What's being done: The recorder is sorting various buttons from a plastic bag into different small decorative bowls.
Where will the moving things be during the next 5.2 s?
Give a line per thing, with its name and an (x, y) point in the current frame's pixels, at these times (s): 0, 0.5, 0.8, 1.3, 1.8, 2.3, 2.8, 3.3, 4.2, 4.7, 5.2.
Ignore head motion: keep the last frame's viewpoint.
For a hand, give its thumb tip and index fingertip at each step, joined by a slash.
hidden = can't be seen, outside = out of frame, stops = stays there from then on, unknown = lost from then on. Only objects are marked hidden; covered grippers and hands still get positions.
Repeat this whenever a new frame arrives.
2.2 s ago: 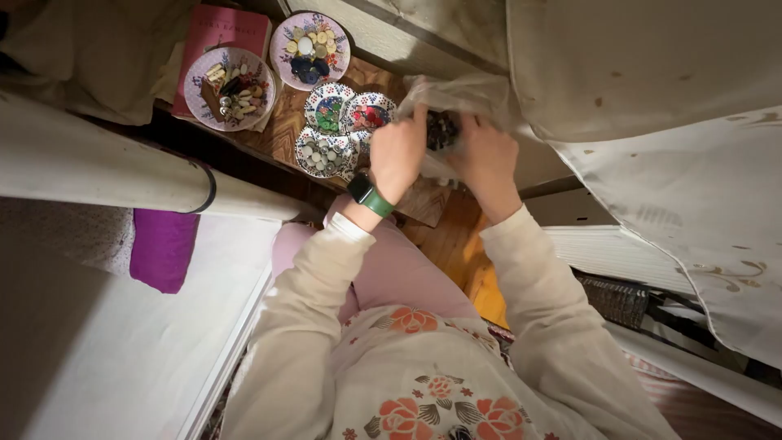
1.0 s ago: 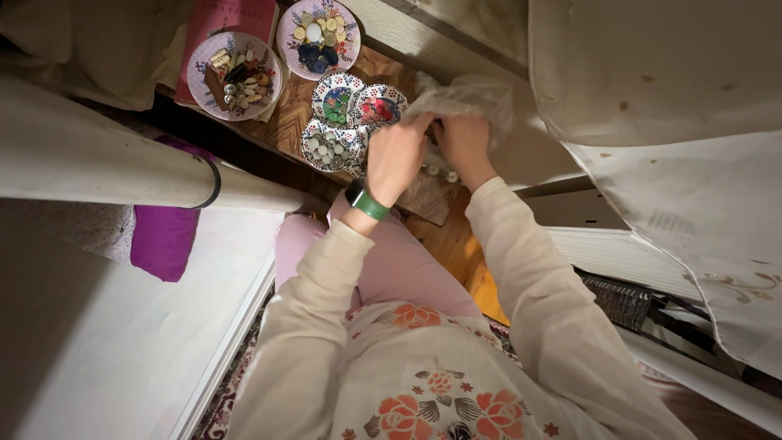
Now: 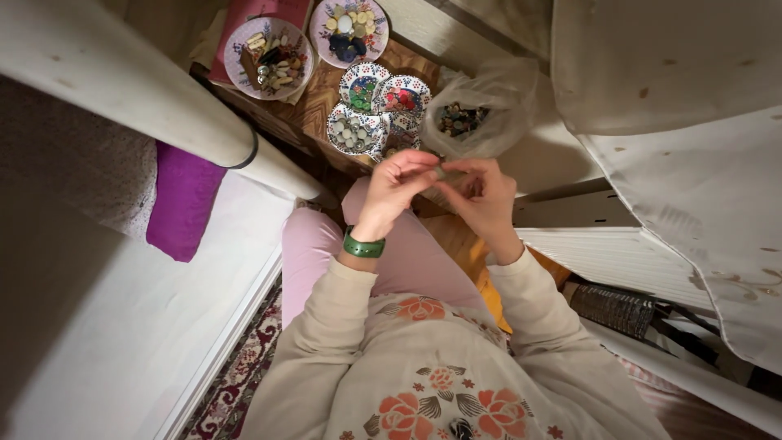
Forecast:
clear plastic bag of buttons: (477, 114) (477, 114) (477, 114) (517, 117) (475, 117) stops
gray-green round button: hidden hidden hidden hidden hidden (468, 162) (436, 171) (323, 138) hidden hidden hidden
left hand: (431, 174)/(433, 161) (385, 142)/(384, 135) (399, 142)/(399, 138) (400, 136)/(397, 132) (449, 145)/(449, 133) (460, 160)/(470, 154) (427, 174)/(430, 170) (321, 142)/(324, 141) (315, 49)/(313, 51) (301, 38)/(302, 48) (411, 145)/(415, 137)
right hand: (438, 182)/(459, 164) (476, 181)/(486, 168) (497, 141)/(500, 135) (484, 139)/(493, 129) (486, 140)/(482, 143) (479, 164)/(474, 163) (456, 174)/(454, 170) (473, 172)/(469, 166) (487, 169)/(484, 161) (491, 172)/(487, 164) (480, 139)/(481, 131)

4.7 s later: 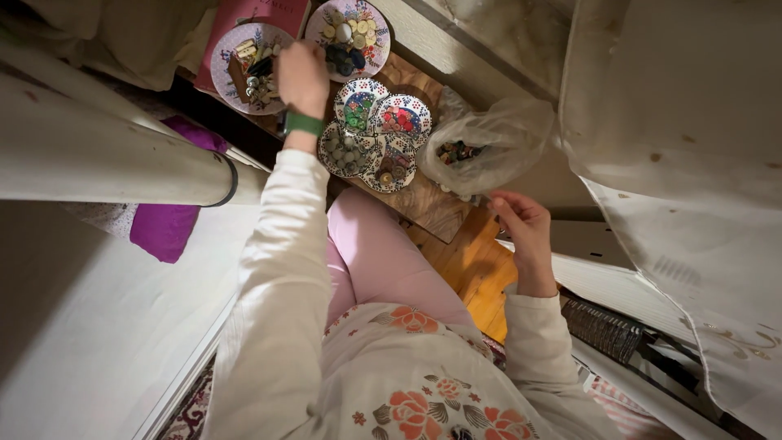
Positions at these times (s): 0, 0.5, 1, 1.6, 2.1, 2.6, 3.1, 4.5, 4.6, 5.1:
blue button: hidden hidden hidden (471, 154) (456, 189) hidden hidden hidden hidden hidden
blue button: hidden hidden hidden hidden hidden hidden hidden (457, 183) (439, 174) hidden
left hand: (316, 48)/(316, 58) (424, 173)/(429, 165) (432, 187)/(438, 176) (442, 185)/(448, 175) (450, 192)/(450, 187) (357, 101)/(355, 102) (415, 115)/(407, 112) (450, 188)/(454, 183) (429, 178)/(434, 172) (361, 116)/(358, 114)
right hand: (498, 202)/(495, 193) (491, 170)/(492, 161) (447, 149)/(454, 132) (481, 156)/(475, 152) (464, 193)/(459, 192) (488, 193)/(486, 185) (477, 163)/(478, 152) (467, 191)/(465, 179) (465, 190)/(464, 176) (490, 184)/(491, 172)

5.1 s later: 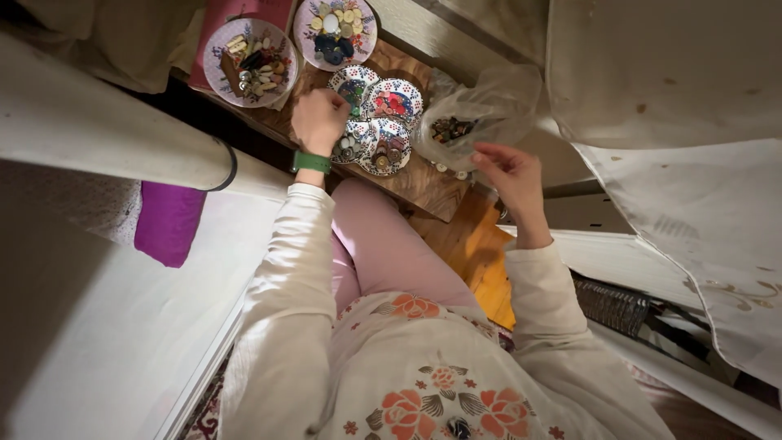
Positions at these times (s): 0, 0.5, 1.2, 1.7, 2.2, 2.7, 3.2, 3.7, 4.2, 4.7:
dark green button: hidden hidden hidden (462, 159) (455, 182) hidden hidden hidden hidden hidden
left hand: (344, 103)/(342, 102) (352, 92)/(350, 97) (442, 174)/(437, 172) (440, 174)/(441, 162) (446, 186)/(454, 176) (345, 101)/(344, 98) (360, 100)/(352, 100) (459, 182)/(452, 178) (453, 187)/(445, 183) (448, 182)/(444, 174)
right hand: (477, 158)/(477, 147) (453, 128)/(453, 120) (451, 135)/(457, 127) (465, 159)/(472, 141) (465, 184)/(474, 170) (480, 171)/(482, 163) (477, 158)/(478, 145) (453, 132)/(471, 128) (454, 131)/(466, 126) (465, 149)/(470, 137)

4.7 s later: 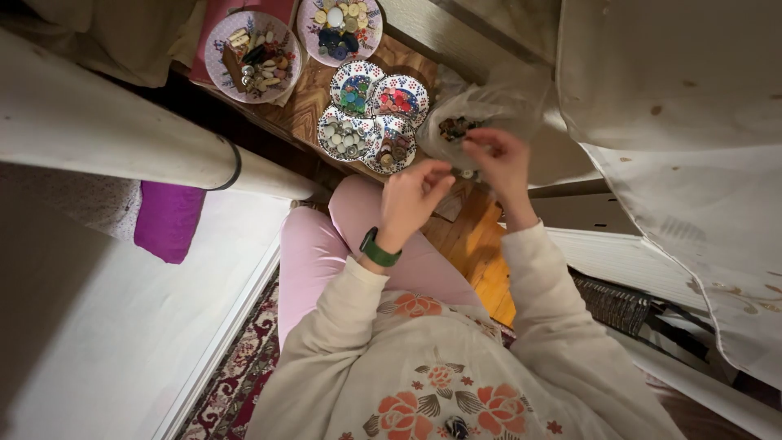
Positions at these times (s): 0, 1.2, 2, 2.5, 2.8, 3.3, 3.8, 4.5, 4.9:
clear plastic bag of buttons: (477, 117) (477, 117) (477, 117) (477, 117) (478, 114) (473, 99) (475, 104) stops
small brown button: hidden (455, 176) (385, 143) hidden hidden hidden hidden hidden hidden
tiny pale button: hidden hidden hidden hidden hidden hidden hidden (455, 146) (443, 160)
left hand: (450, 179)/(446, 170) (445, 174)/(458, 181) (382, 141)/(378, 136) (391, 134)/(381, 132) (434, 150)/(447, 139) (426, 132)/(445, 104) (444, 136)/(452, 121) (446, 153)/(448, 139) (436, 160)/(440, 156)
right hand: (467, 145)/(472, 133) (460, 183)/(466, 168) (466, 190)/(470, 175) (471, 169)/(474, 153) (484, 135)/(475, 120) (470, 113)/(481, 105) (466, 107)/(480, 108) (460, 149)/(459, 149) (450, 161)/(447, 158)

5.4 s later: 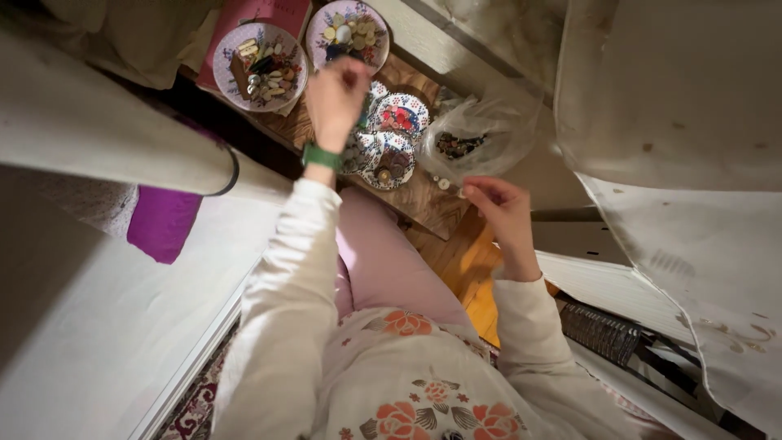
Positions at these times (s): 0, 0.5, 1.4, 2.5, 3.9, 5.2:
left hand: (360, 70)/(366, 70) (360, 37)/(358, 39) (423, 138)/(418, 135) (368, 86)/(371, 80) (409, 118)/(401, 120) (445, 226)/(452, 219)
right hand: (468, 190)/(467, 181) (484, 176)/(484, 168) (464, 139)/(469, 130) (480, 185)/(479, 177) (458, 144)/(474, 144) (454, 233)/(463, 217)

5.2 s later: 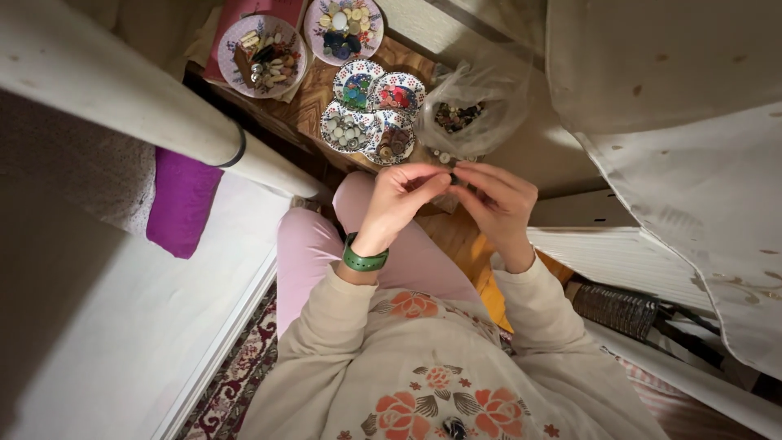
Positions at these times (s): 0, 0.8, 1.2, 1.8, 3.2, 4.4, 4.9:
left hand: (443, 181)/(450, 175) (316, 30)/(308, 33) (324, 42)/(307, 41) (396, 122)/(390, 126) (447, 176)/(451, 168) outside outside
right hand: (452, 186)/(460, 168) (458, 171)/(464, 156) (459, 157)/(463, 143) (454, 120)/(464, 113) (464, 171)/(461, 167) (469, 142)/(467, 134) (469, 125)/(472, 116)

